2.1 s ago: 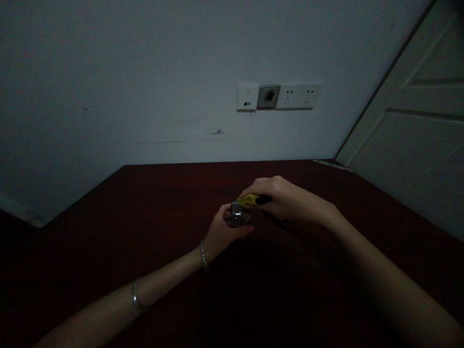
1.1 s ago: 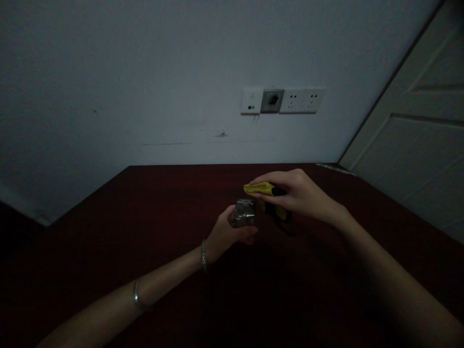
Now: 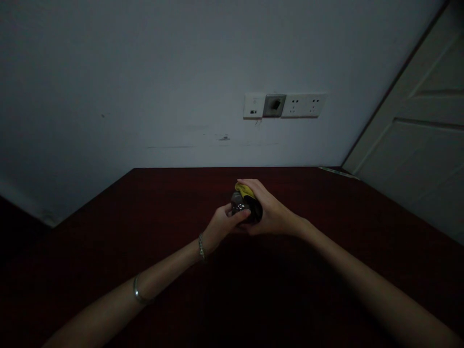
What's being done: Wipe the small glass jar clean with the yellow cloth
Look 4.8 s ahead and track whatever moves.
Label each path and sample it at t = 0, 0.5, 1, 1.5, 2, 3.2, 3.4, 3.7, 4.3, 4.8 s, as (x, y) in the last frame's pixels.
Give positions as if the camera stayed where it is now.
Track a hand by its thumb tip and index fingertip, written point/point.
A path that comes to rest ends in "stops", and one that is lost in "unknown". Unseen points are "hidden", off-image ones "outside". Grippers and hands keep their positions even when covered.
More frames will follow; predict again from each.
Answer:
small glass jar: (239, 202) (244, 200) (240, 209) (244, 214) (241, 217) (245, 216) (246, 217) (246, 216) (244, 214) (235, 207)
left hand: (250, 210)/(248, 208) (256, 227)/(236, 189) (255, 227)/(239, 199) (259, 233)/(240, 201) (258, 233)/(240, 201) (259, 237)/(240, 200) (260, 240)/(241, 200) (259, 238)/(241, 201) (258, 233)/(239, 199) (251, 222)/(233, 196)
right hand: (245, 228)/(238, 182) (244, 212)/(245, 174) (244, 202)/(237, 183) (244, 198)/(235, 193) (244, 212)/(234, 200) (251, 213)/(239, 190) (253, 202)/(241, 191) (254, 211)/(241, 189) (253, 204)/(239, 194) (256, 211)/(237, 202)

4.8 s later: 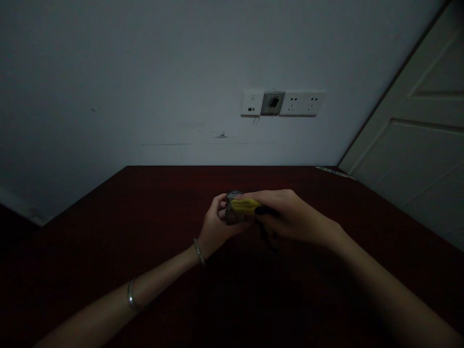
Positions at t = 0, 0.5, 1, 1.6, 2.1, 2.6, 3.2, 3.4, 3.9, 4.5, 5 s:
small glass jar: (233, 209) (240, 213) (236, 210) (244, 216) (239, 211) (229, 203) (234, 205) (229, 202) (239, 214) (234, 211) (232, 212)
yellow cloth with black trim: (252, 207) (256, 197) (247, 205) (253, 201) (256, 200) (247, 207) (255, 197) (250, 201) (248, 204) (248, 209) (240, 216)
left hand: (250, 224)/(231, 197) (255, 233)/(236, 201) (252, 225)/(233, 198) (257, 239)/(239, 202) (252, 227)/(237, 200) (245, 214)/(230, 196) (247, 218)/(232, 198) (243, 212)/(228, 195) (255, 231)/(237, 203) (252, 227)/(235, 198) (254, 227)/(237, 196)
right hand: (256, 214)/(236, 205) (251, 201)/(238, 196) (254, 212)/(234, 204) (256, 203)/(238, 195) (262, 203)/(241, 198) (256, 210)/(232, 200) (254, 201)/(239, 193) (251, 205)/(234, 197) (258, 208)/(238, 197) (262, 211)/(239, 204) (246, 215)/(230, 210)

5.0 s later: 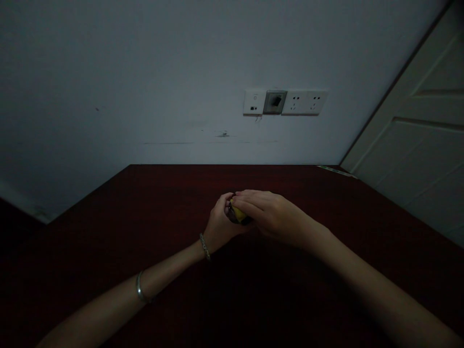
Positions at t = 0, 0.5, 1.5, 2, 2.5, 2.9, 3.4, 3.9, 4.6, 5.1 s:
small glass jar: (233, 211) (237, 209) (238, 205) (232, 202) (234, 202) (236, 208) (242, 206) (234, 203) (238, 201) (247, 197)
yellow cloth with black trim: (241, 215) (253, 203) (249, 197) (243, 207) (246, 208) (244, 210) (266, 195) (253, 196) (248, 193) (255, 187)
left hand: (255, 225)/(239, 195) (252, 221)/(236, 198) (252, 217)/(237, 201) (248, 214)/(233, 196) (249, 216)/(233, 198) (253, 224)/(238, 200) (254, 222)/(240, 203) (248, 209)/(245, 206) (251, 209)/(244, 206) (251, 225)/(234, 190)
right hand: (247, 213)/(232, 209) (265, 206)/(241, 198) (260, 201)/(242, 189) (251, 209)/(234, 201) (256, 211)/(235, 207) (258, 213)/(234, 208) (265, 191)/(250, 184) (247, 223)/(239, 179) (234, 226)/(243, 174) (240, 201)/(251, 170)

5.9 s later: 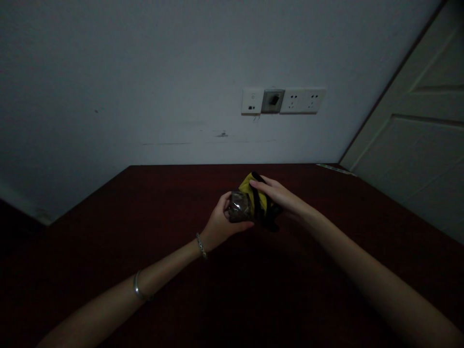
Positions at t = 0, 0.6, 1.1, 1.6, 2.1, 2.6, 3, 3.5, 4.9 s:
small glass jar: (240, 207) (239, 208) (238, 208) (239, 209) (242, 211) (244, 213) stops
yellow cloth with black trim: (257, 198) (261, 190) (265, 200) (265, 202) (264, 198) (263, 197) (266, 204) (265, 209) (270, 201)
left hand: (254, 226)/(238, 195) (256, 225)/(238, 197) (254, 225)/(238, 197) (255, 227)/(239, 198) (258, 230)/(242, 199) (259, 233)/(241, 201) (259, 232)/(243, 201) (258, 231)/(243, 203) (259, 235)/(242, 206)
right hand: (249, 182)/(245, 180) (256, 197)/(244, 185) (264, 208)/(243, 196) (265, 209)/(244, 200) (267, 206)/(246, 197) (269, 204)/(248, 197) (270, 211)/(249, 207) (270, 219)/(249, 216) (272, 208)/(256, 207)

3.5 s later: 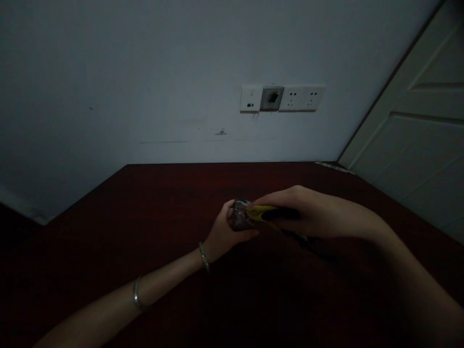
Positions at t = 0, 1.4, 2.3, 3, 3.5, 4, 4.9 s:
small glass jar: (243, 216) (244, 218) (245, 222) (249, 229) (253, 232) (253, 240) (240, 218)
yellow cloth with black trim: (268, 213) (272, 203) (259, 210) (255, 215) (254, 210) (249, 231) (242, 210)
left hand: (259, 234)/(243, 204) (260, 238)/(243, 207) (264, 243)/(246, 205) (269, 253)/(250, 210) (271, 259)/(253, 212) (271, 261)/(256, 214) (260, 231)/(244, 208)
right hand: (272, 222)/(251, 219) (274, 211)/(258, 209) (274, 217)/(246, 214) (272, 220)/(248, 218) (269, 213)/(247, 212) (266, 234)/(249, 233) (258, 216)/(233, 208)

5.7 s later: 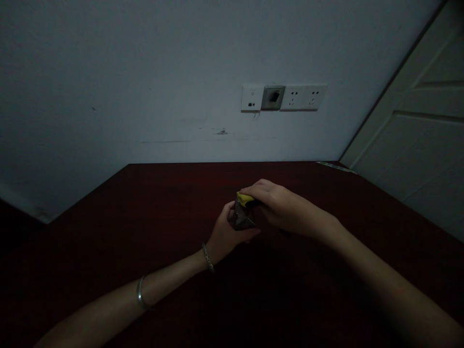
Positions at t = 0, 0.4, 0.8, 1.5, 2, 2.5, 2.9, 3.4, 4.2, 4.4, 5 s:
small glass jar: (244, 214) (236, 215) (237, 206) (234, 209) (239, 208) (238, 206) (238, 208) (242, 197) (242, 188) stops
yellow cloth with black trim: (248, 200) (238, 212) (239, 225) (246, 208) (252, 200) (243, 223) (261, 194) (269, 186) (261, 183) (260, 186) (256, 185)
left hand: (259, 230)/(242, 205) (254, 224)/(239, 205) (249, 220)/(238, 205) (252, 218)/(237, 202) (256, 223)/(238, 202) (252, 224)/(238, 203) (252, 221)/(239, 204) (258, 210)/(245, 194) (260, 196)/(250, 190) (259, 195)/(253, 194) (261, 199)/(255, 198)
right hand: (259, 206)/(241, 200) (253, 223)/(234, 213) (260, 230)/(233, 226) (262, 216)/(235, 208) (271, 205)/(242, 196) (264, 225)/(235, 220) (271, 199)/(247, 188) (271, 185)/(255, 169) (261, 200)/(249, 169) (254, 218)/(250, 164) (242, 214)/(250, 167)

